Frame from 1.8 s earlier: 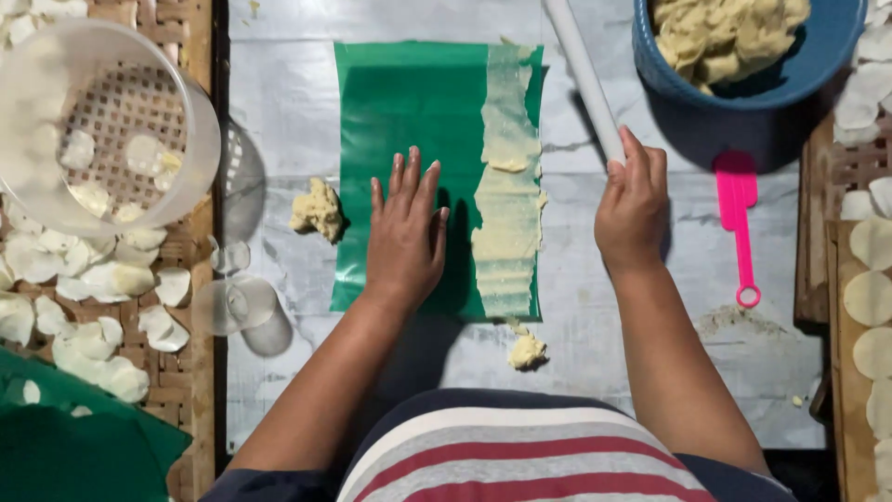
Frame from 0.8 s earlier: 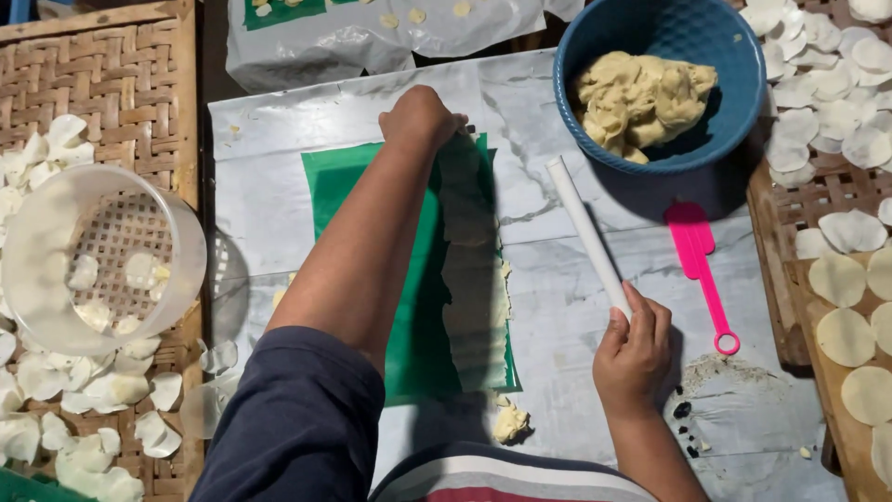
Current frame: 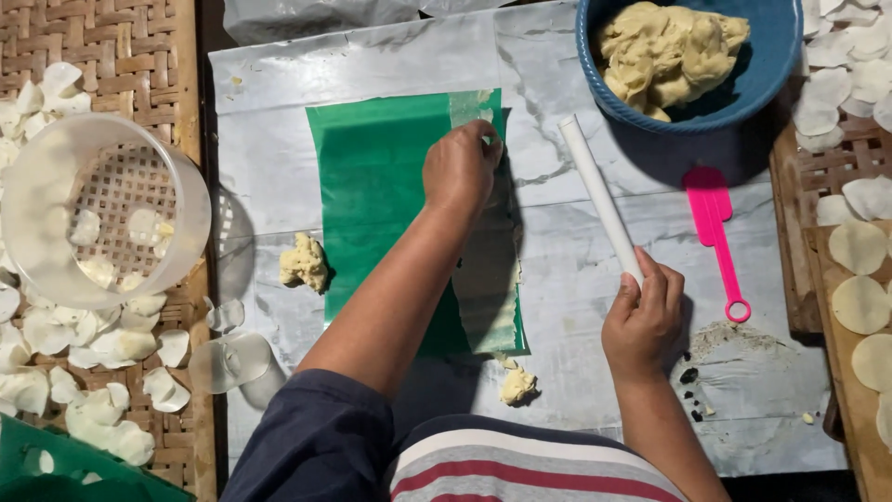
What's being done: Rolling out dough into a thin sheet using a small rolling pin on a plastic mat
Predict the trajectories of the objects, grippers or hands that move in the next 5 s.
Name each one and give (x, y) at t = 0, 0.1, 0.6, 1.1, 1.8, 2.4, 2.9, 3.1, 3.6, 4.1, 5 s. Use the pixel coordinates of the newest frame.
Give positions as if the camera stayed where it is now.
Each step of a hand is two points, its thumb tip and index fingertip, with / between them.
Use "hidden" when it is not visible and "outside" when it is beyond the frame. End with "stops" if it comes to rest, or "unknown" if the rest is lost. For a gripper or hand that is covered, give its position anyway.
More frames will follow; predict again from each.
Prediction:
white rolling pin: (604, 202) (601, 205) (492, 174) (477, 125) (477, 123) (470, 82) (471, 87) (465, 70) (449, 82) (470, 83) (561, 224)
green plastic mat: (415, 226) (415, 226) (415, 226) (415, 226) (415, 226) (415, 226) (415, 226) (415, 226) (415, 226) (405, 270) (420, 269)
thin strip of rolled dough: (486, 230) (486, 230) (486, 230) (486, 230) (486, 230) (486, 230) (486, 230) (486, 230) (486, 230) (479, 266) (493, 264)
left hand: (497, 152)/(494, 144) (494, 152)/(484, 130) (445, 142)/(436, 97) (422, 102)/(396, 49) (425, 83)/(399, 40) (409, 8)/outside (413, 25)/outside outside (410, 59)/(367, 14) (466, 274)/(444, 222) (497, 240)/(492, 232)
right hand: (628, 273)/(634, 248) (623, 275)/(632, 250) (531, 185)/(514, 160) (503, 93)/(513, 53) (502, 111)/(511, 65) (494, 18)/outside (494, 27)/outside outside (473, 81)/(487, 62) (525, 121)/(517, 105) (547, 260)/(547, 273)

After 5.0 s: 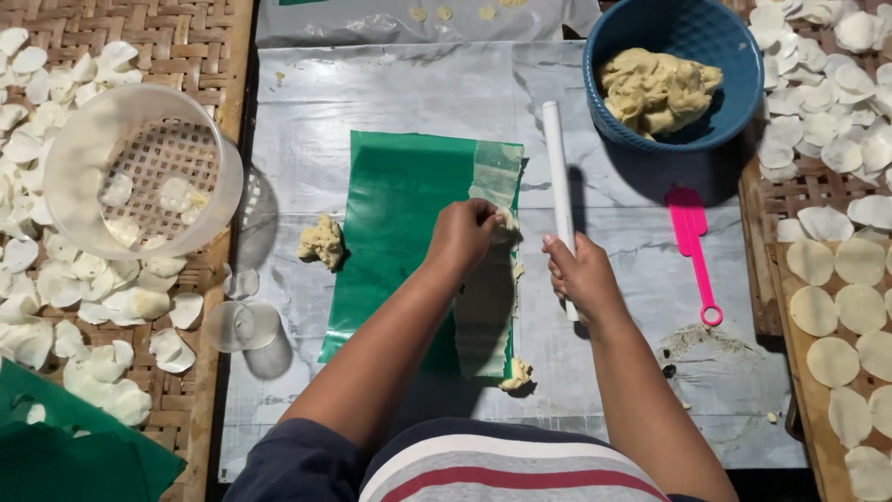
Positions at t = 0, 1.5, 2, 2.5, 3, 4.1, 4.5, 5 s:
white rolling pin: (562, 206) (517, 172) (507, 184) (507, 211) (506, 231) (509, 267) (510, 305) (535, 310)
small scrap of dough: (517, 375) (517, 375) (517, 375) (517, 375) (517, 375) (517, 375) (517, 375) (591, 361)
left hand: (502, 224)/(498, 218) (473, 132)/(451, 94) (446, 187)/(430, 145) (464, 159)/(445, 123) (456, 199)/(442, 157) (468, 246)/(450, 209) (460, 329)/(448, 276) (468, 323)/(465, 302)
right hand: (547, 237)/(546, 251) (521, 135)/(530, 102) (538, 195)/(548, 177) (534, 197)/(543, 189) (547, 206)/(556, 171) (545, 238)/(554, 206) (551, 331)/(551, 298) (603, 378)/(602, 368)

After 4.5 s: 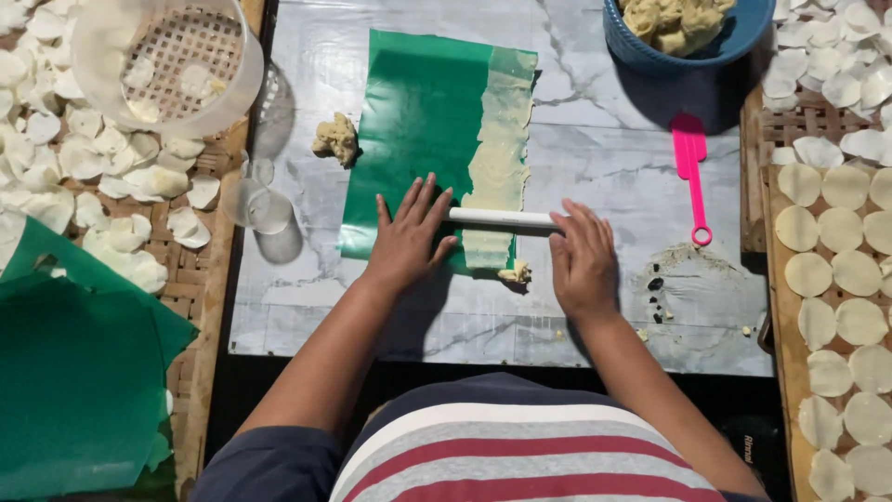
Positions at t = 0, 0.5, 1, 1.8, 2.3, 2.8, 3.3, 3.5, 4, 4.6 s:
white rolling pin: (507, 219) (530, 228) (504, 197) (499, 228) (499, 221) (499, 227) (503, 230) (500, 233) (508, 230) (502, 245)
small scrap of dough: (516, 273) (579, 282) (583, 271) (511, 235) stops
left hand: (457, 243)/(450, 190) (465, 240)/(464, 218) (441, 232)/(432, 216) (451, 223)/(451, 210) (460, 192)/(454, 158) (458, 192)/(453, 151) (468, 161)/(446, 125) (464, 182)/(449, 141) (474, 173)/(444, 129) (468, 181)/(438, 146)
right hand: (545, 241)/(547, 212) (589, 294)/(589, 283) (571, 282)/(578, 262) (532, 215)/(546, 221) (538, 205)/(551, 171) (535, 202)/(550, 166) (545, 178)/(561, 151) (543, 197)/(555, 157) (550, 183)/(566, 154) (549, 187)/(564, 159)

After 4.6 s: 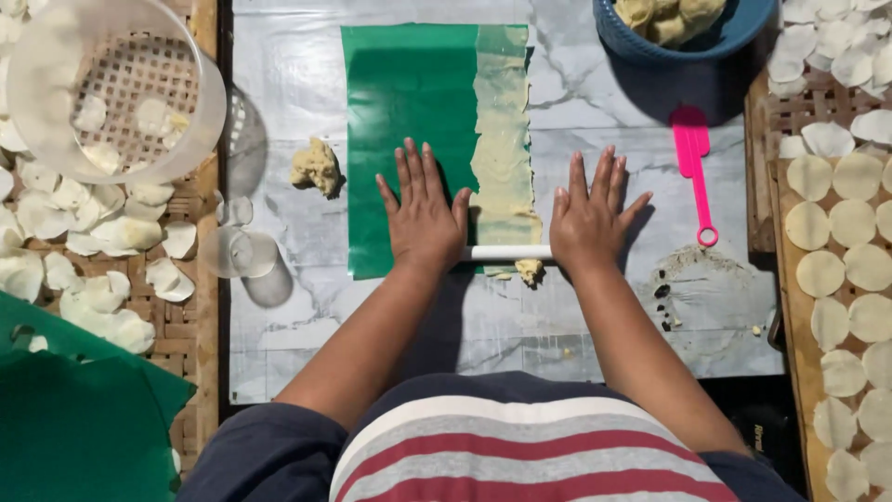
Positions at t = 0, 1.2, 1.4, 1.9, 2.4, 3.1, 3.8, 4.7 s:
white rolling pin: (510, 252) (511, 290) (511, 293) (494, 308) (555, 240) (576, 242) (576, 242) (529, 262)
small scrap of dough: (530, 271) (530, 271) (530, 271) (530, 271) hidden hidden (474, 262) (470, 268)
left hand: (468, 187)/(428, 146) (473, 276)/(457, 232) (474, 283)/(457, 234) (488, 323)/(482, 280) (539, 350)/(560, 329) (542, 358)/(553, 345) (470, 267)/(459, 225) (450, 236)/(432, 196)
right hand: (562, 186)/(578, 150) (558, 258)/(568, 220) (555, 266)/(561, 233) (545, 313)/(542, 293) (603, 299)/(609, 283) (548, 290)/(522, 287) (557, 283)/(536, 279) (513, 271)/(501, 250)

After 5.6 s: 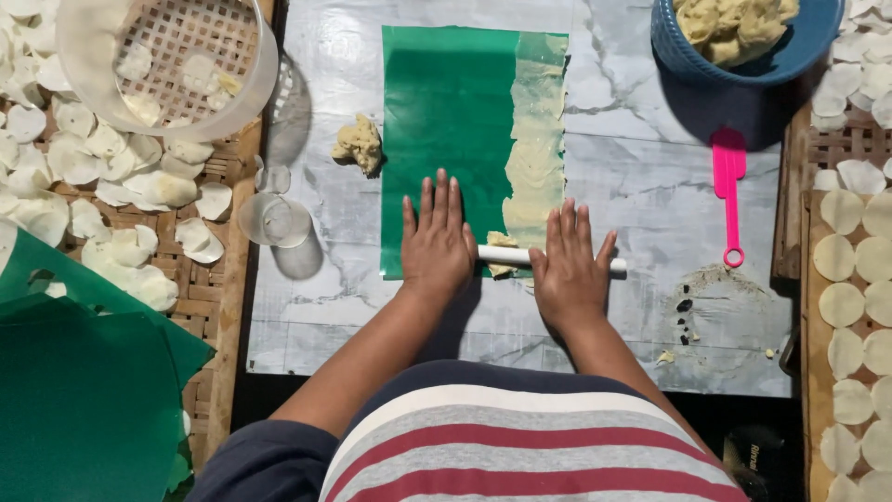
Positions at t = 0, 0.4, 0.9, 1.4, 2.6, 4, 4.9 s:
white rolling pin: (541, 259) (538, 258) (535, 244) (531, 218) (516, 278) (513, 208) (513, 189)
left hand: (468, 225)/(455, 180) (468, 250)/(455, 203) (476, 211)/(461, 168) (478, 163)/(464, 117) (465, 244)/(448, 196) (473, 132)/(452, 84) (466, 133)/(458, 84)
right hand: (532, 249)/(556, 209) (531, 275)/(554, 231) (533, 231)/(547, 189) (533, 181)/(550, 138) (533, 298)/(550, 263) (537, 160)/(565, 116) (547, 162)/(561, 119)

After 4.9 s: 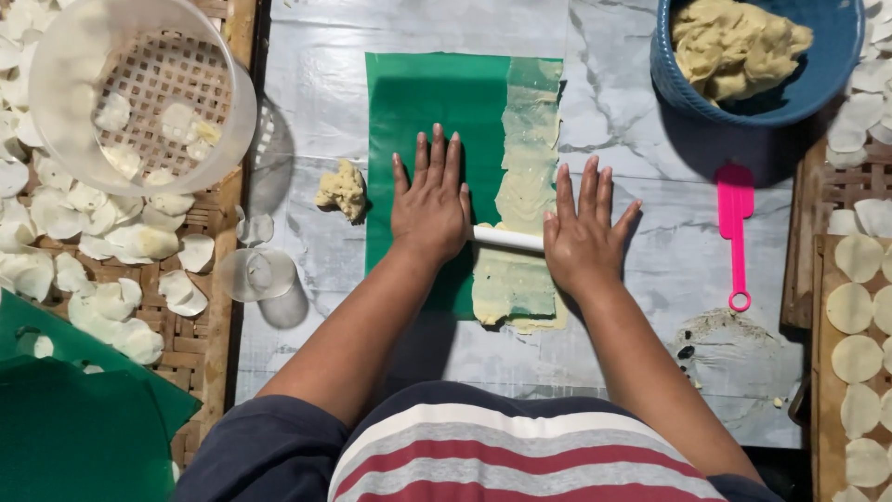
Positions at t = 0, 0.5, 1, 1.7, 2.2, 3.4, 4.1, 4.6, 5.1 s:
white rolling pin: (516, 241) (513, 226) (519, 243) (515, 195) (522, 203) (514, 197) (610, 234) (554, 215) (522, 220)
lump of yellow dough: (341, 190) (341, 190) (341, 190) (341, 190) (341, 190) hidden (432, 215) (483, 219) (473, 226)
left hand: (465, 188)/(455, 138) (460, 152)/(441, 103) (459, 211)/(438, 161) (467, 129)/(448, 83) (461, 171)/(455, 135) (386, 194)/(350, 157) (443, 233)/(431, 206) (498, 228)/(460, 176) (449, 206)/(434, 165)
right hand: (550, 214)/(564, 169) (545, 176)/(567, 131) (535, 257)/(555, 211) (543, 152)/(568, 106) (583, 187)/(583, 165) (533, 219)/(545, 201) (621, 286)/(638, 279) (583, 263)/(594, 251) (512, 239)/(504, 203)

